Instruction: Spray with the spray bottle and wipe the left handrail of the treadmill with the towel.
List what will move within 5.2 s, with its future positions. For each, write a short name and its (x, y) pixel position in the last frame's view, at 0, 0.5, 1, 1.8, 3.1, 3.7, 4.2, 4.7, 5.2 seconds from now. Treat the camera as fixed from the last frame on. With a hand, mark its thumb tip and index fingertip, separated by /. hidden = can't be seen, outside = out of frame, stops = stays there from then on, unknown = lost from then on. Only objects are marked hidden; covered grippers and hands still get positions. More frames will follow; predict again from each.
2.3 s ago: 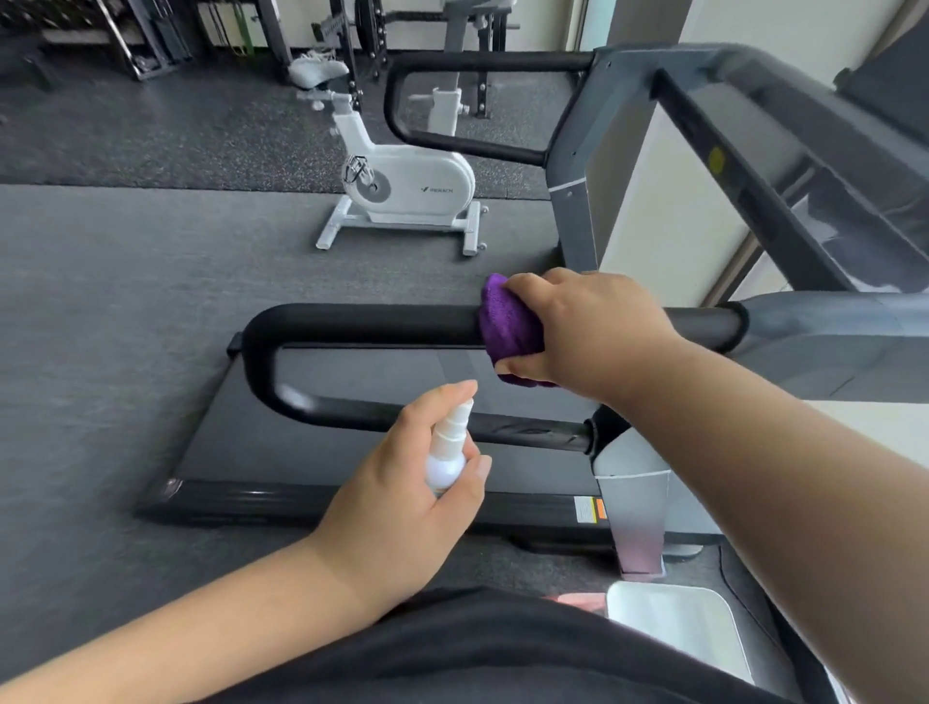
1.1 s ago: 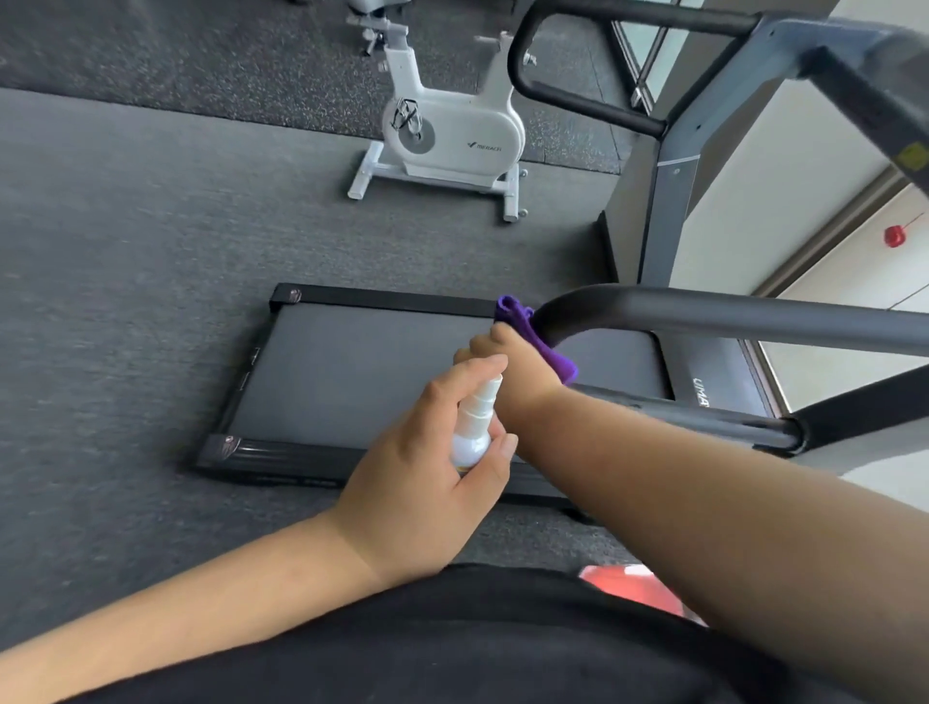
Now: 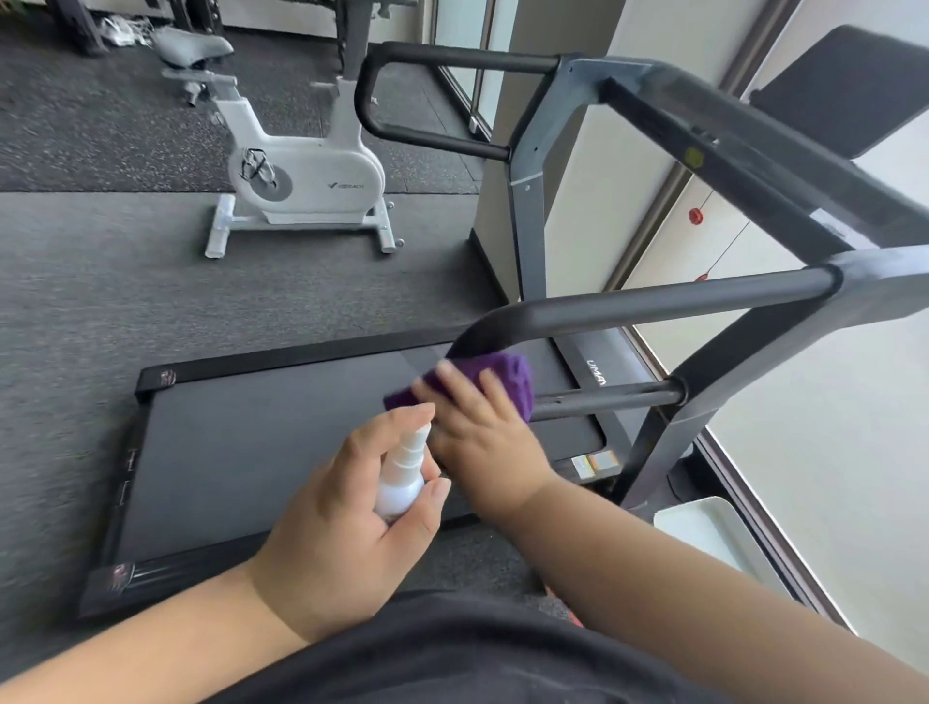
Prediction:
small white spray bottle: (402, 473) (363, 498) (368, 508) (585, 465) (615, 408) (431, 474) (427, 488) (619, 440) (650, 417)
purple towel: (472, 386) (442, 344) (448, 397) (663, 425) (652, 304) (440, 392) (465, 476) (677, 414) (643, 382)
left hand: (443, 483)/(430, 406) (409, 511)/(396, 427) (413, 522)/(389, 420) (610, 494)/(624, 408) (620, 431)/(656, 351) (464, 495)/(466, 406) (460, 511)/(466, 431) (632, 466)/(659, 399) (657, 437)/(675, 381)
right hand: (439, 448)/(411, 409) (453, 381)/(451, 296) (412, 460)/(386, 426) (656, 413)/(657, 387) (603, 315)/(627, 268) (402, 452)/(389, 397) (454, 470)/(446, 442) (677, 395)/(674, 376) (646, 374)/(638, 375)

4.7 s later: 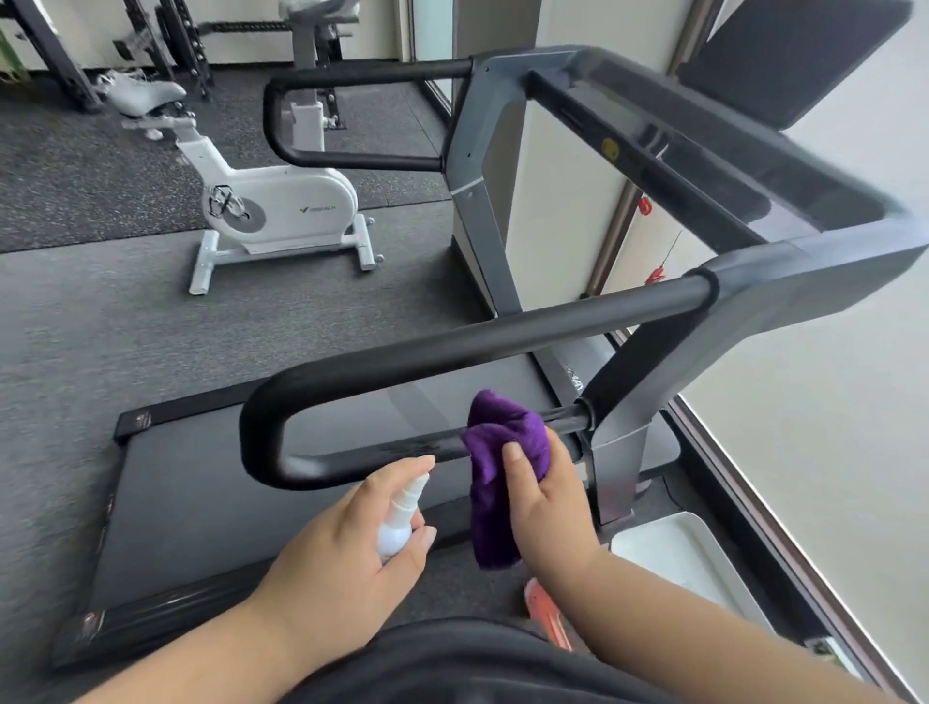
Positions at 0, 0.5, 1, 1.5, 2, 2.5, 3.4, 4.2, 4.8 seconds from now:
small white spray bottle: (399, 520) (457, 482) (478, 463) (469, 476) (418, 495) (358, 529) (365, 565) (218, 619) (318, 551)
purple towel: (501, 472) (532, 414) (513, 409) (471, 426) (489, 428) (378, 440) (364, 455) (299, 460) (465, 434)
left hand: (431, 543)/(438, 470) (480, 500)/(485, 437) (499, 479)/(499, 414) (489, 492)/(495, 428) (445, 503)/(436, 442) (398, 536)/(382, 473) (399, 570)/(380, 492) (272, 614)/(247, 555) (356, 574)/(348, 496)
right hand: (506, 448)/(497, 428) (528, 406)/(532, 405) (516, 393)/(506, 382) (439, 441)/(430, 413) (477, 439)/(460, 410) (369, 427)/(359, 421) (357, 489)/(312, 440) (256, 486)/(289, 446) (445, 473)/(439, 422)

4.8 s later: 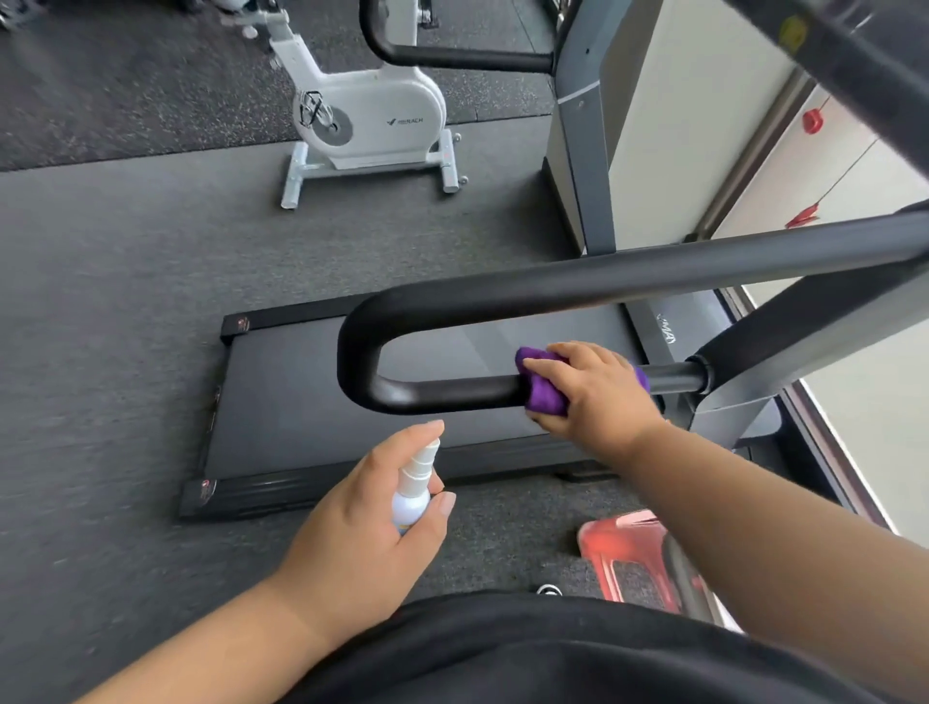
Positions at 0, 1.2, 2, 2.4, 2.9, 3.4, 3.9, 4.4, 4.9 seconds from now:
small white spray bottle: (414, 486) (542, 422) (394, 459) (301, 503) (423, 520) (571, 479) (528, 491) (412, 496) (416, 434)
purple towel: (559, 380) (618, 377) (493, 381) (398, 389) (490, 389) (645, 379) (561, 392) (455, 401) (486, 473)
left hand: (449, 514)/(448, 436) (566, 449)/(580, 373) (428, 481)/(429, 409) (341, 525)/(339, 447) (451, 535)/(466, 456) (595, 500)/(600, 426) (550, 510)/(560, 443) (438, 512)/(446, 446) (444, 451)/(437, 390)
right hand: (532, 418)/(531, 363) (605, 410)/(607, 355) (451, 396)/(464, 354) (349, 402)/(378, 356) (471, 429)/(462, 368) (636, 416)/(625, 355) (541, 451)/(524, 373) (438, 458)/(403, 397) (497, 503)/(476, 451)

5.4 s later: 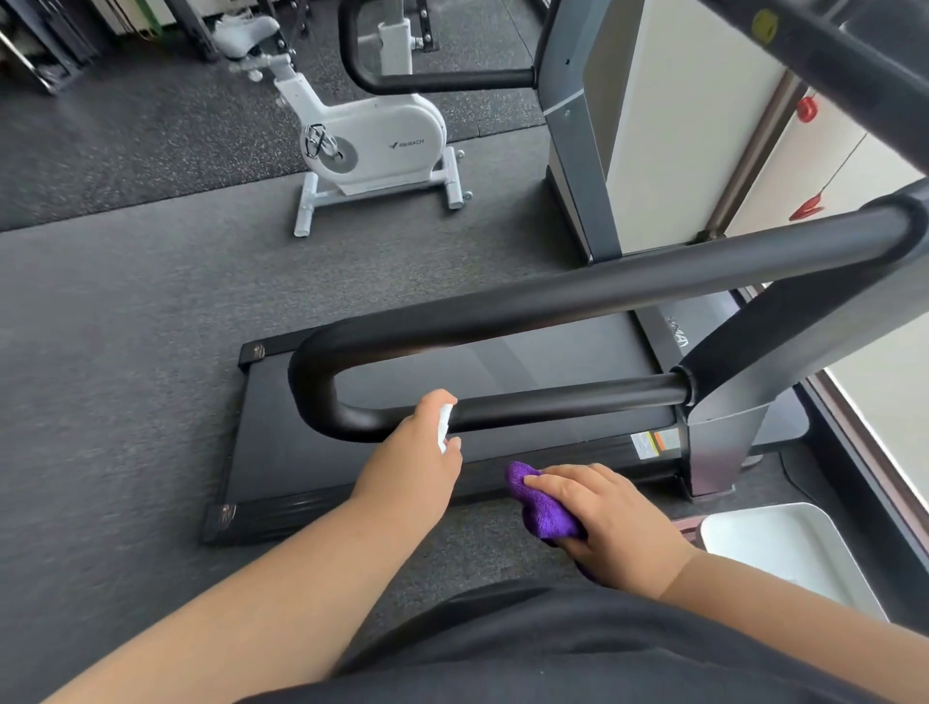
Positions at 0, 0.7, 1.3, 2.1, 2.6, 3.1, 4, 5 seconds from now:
small white spray bottle: (443, 430) (582, 398) (568, 411) (475, 499) (475, 512) (501, 515) (419, 520) (243, 514)
purple towel: (543, 505) (632, 494) (675, 440) (564, 398) (608, 396) (608, 365) (502, 392) (356, 408)
left hand: (453, 434)/(449, 403) (591, 406)/(590, 363) (585, 419)/(581, 369) (498, 507)/(485, 456) (496, 521)/(484, 465) (523, 519)/(514, 465) (447, 526)/(430, 466) (269, 524)/(265, 471)
right hand: (550, 545)/(529, 479) (634, 525)/(612, 462) (656, 445)/(657, 393) (502, 430)/(501, 378) (542, 429)/(533, 368) (579, 400)/(548, 354) (431, 431)/(426, 376) (313, 439)/(343, 368)

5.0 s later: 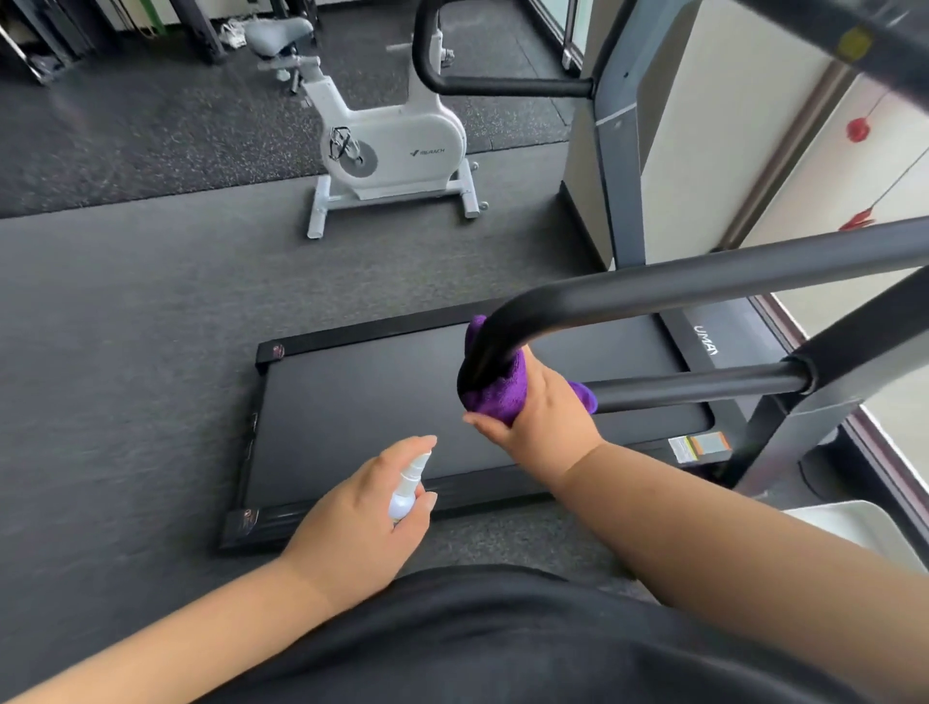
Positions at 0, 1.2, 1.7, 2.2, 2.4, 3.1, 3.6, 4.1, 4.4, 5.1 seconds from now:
small white spray bottle: (406, 488) (456, 481) (505, 478) (593, 466) (628, 463) (676, 445) (592, 465) (530, 475) (578, 473) (621, 455)
purple towel: (508, 383) (555, 394) (671, 380) (640, 385) (720, 378) (741, 370) (679, 376) (564, 393) (640, 389) (746, 375)
left hand: (426, 501)/(434, 443) (478, 496)/(481, 439) (526, 496)/(526, 436) (611, 483)/(624, 426) (646, 482)/(656, 423) (690, 464)/(707, 403) (608, 482)/(615, 423) (549, 494)/(557, 433) (596, 492)/(607, 431) (635, 473)/(648, 411)
right hand: (464, 414)/(491, 343) (484, 431)/(502, 367) (607, 413)/(613, 359) (598, 425)/(589, 366) (690, 410)/(681, 356) (724, 403)/(711, 349) (621, 400)/(620, 362) (530, 431)/(521, 373) (609, 435)/(608, 369) (711, 412)/(713, 356)

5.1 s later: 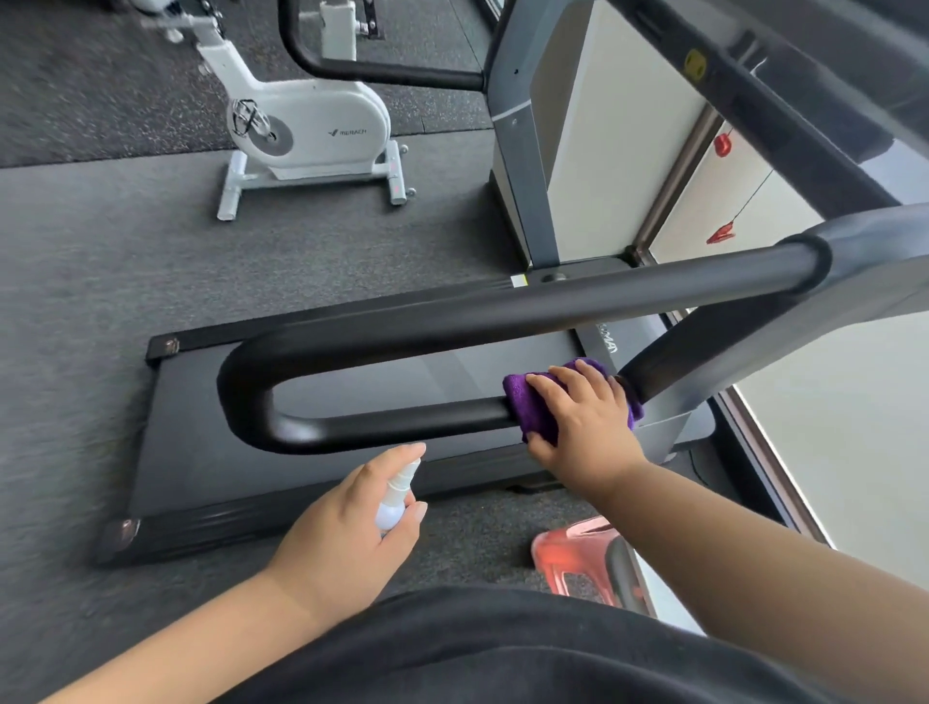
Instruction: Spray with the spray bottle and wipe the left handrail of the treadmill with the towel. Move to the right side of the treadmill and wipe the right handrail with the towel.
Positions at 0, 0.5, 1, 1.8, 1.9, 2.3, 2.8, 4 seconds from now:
small white spray bottle: (393, 498) (315, 516) (251, 545) (374, 538) (358, 561) (211, 646) outside outside
purple towel: (562, 399) (464, 416) (376, 428) (551, 410) (516, 412) (403, 428) (140, 567) outside
left hand: (417, 513)/(419, 453) (342, 531)/(339, 472) (281, 558)/(279, 500) (399, 549)/(399, 486) (383, 571)/(383, 513) (252, 643)/(237, 581) outside outside
right hand: (527, 437)/(536, 379) (421, 458)/(430, 394) (349, 477)/(330, 417) (526, 436)/(533, 388) (490, 439)/(497, 391) (374, 456)/(386, 402) (127, 550)/(181, 482) outside

